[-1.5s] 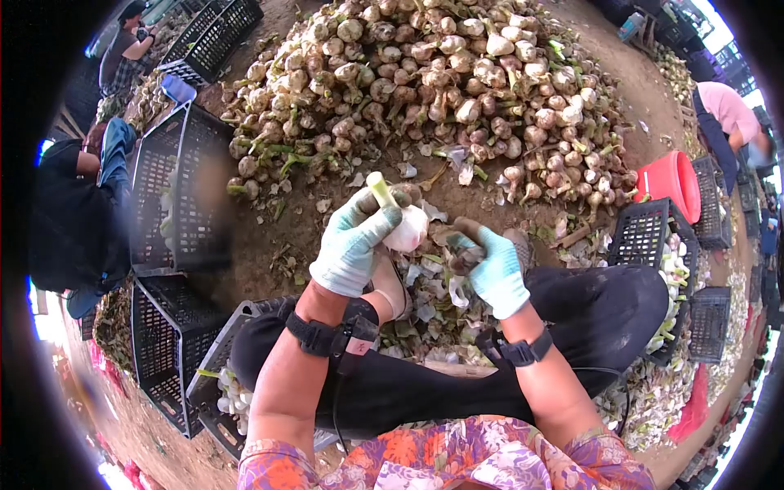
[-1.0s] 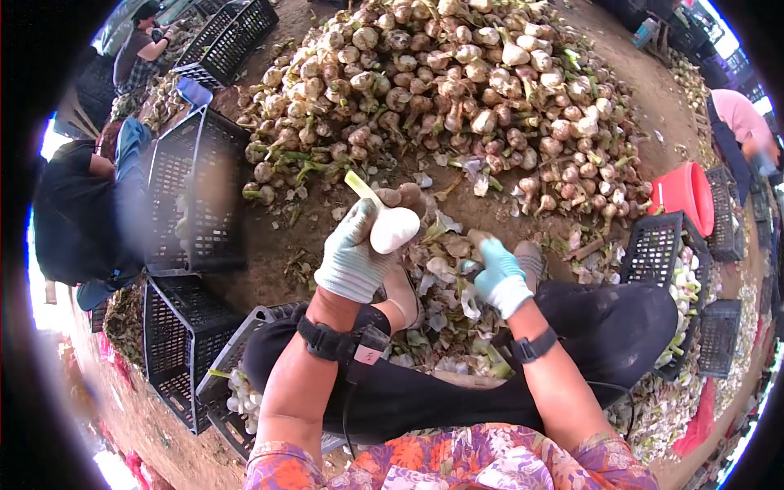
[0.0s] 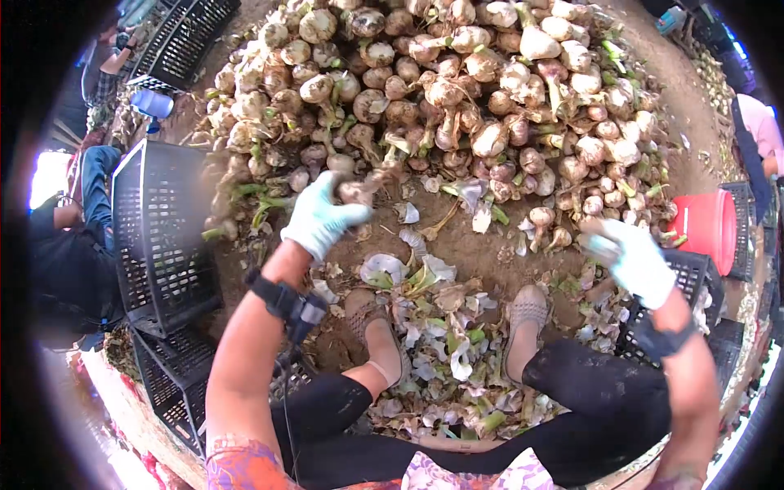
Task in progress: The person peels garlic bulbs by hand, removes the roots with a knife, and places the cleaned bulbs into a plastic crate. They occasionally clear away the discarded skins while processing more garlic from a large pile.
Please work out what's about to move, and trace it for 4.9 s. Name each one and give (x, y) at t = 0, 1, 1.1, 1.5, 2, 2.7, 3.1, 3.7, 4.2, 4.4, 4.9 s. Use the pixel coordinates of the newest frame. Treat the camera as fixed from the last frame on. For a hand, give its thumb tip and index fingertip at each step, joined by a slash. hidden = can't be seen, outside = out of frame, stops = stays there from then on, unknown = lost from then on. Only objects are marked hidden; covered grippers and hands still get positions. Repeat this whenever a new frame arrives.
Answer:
garlic bulb with stem and loose skin: (356, 192) (392, 436) (388, 439) (401, 426) (406, 432) (390, 434) (387, 413) (391, 435) (395, 447) (401, 448) (393, 450)
left hand: (365, 213)/(348, 177) (404, 468)/(401, 417) (401, 470)/(399, 417) (408, 462)/(409, 408) (410, 451)/(416, 404) (380, 467)/(363, 392) (366, 463)/(375, 395) (369, 447)/(387, 401) (397, 445)/(409, 417) (394, 456)/(412, 433) (370, 458)/(396, 408)
right hand: (609, 258)/(596, 234) (438, 427)/(431, 416) (439, 434)/(422, 418) (454, 411)/(443, 404) (453, 437)/(441, 423) (455, 434)/(432, 434) (468, 402)/(462, 379) (436, 437)/(417, 417) (437, 444)/(438, 435) (523, 385)/(524, 377) (448, 450)/(435, 430)

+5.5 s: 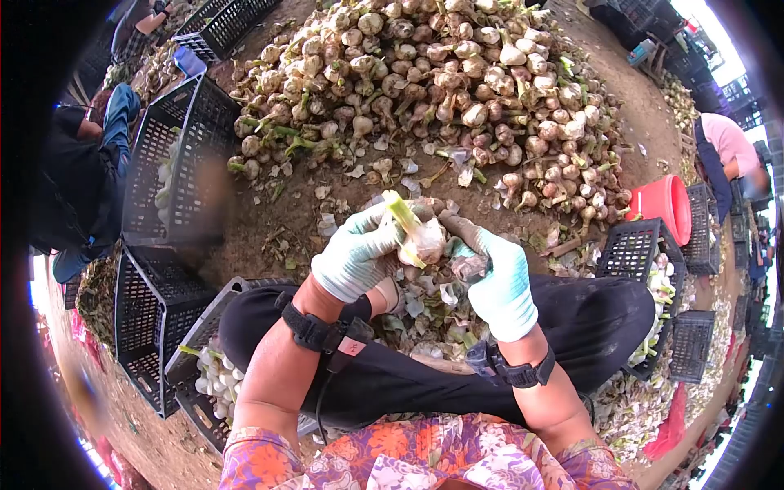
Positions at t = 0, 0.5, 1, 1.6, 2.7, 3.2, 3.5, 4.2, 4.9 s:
garlic bulb with stem and loose skin: (420, 240) (418, 251) (414, 249) (418, 246) (416, 268) (392, 232) (365, 207) (378, 209) (392, 209)
left hand: (399, 233)/(424, 206) (422, 267)/(437, 222) (421, 238)/(431, 202) (423, 254)/(434, 206) (419, 275)/(445, 233) (361, 189)/(415, 181) (333, 173)/(377, 173) (356, 181)/(384, 180) (370, 186)/(388, 174)
right hand: (469, 248)/(448, 217) (462, 256)/(455, 242) (453, 250)/(441, 221) (459, 257)/(451, 229) (445, 255)/(437, 250) (440, 255)/(431, 215) (402, 327)/(391, 311) (396, 329)/(393, 314) (392, 308)/(383, 289)

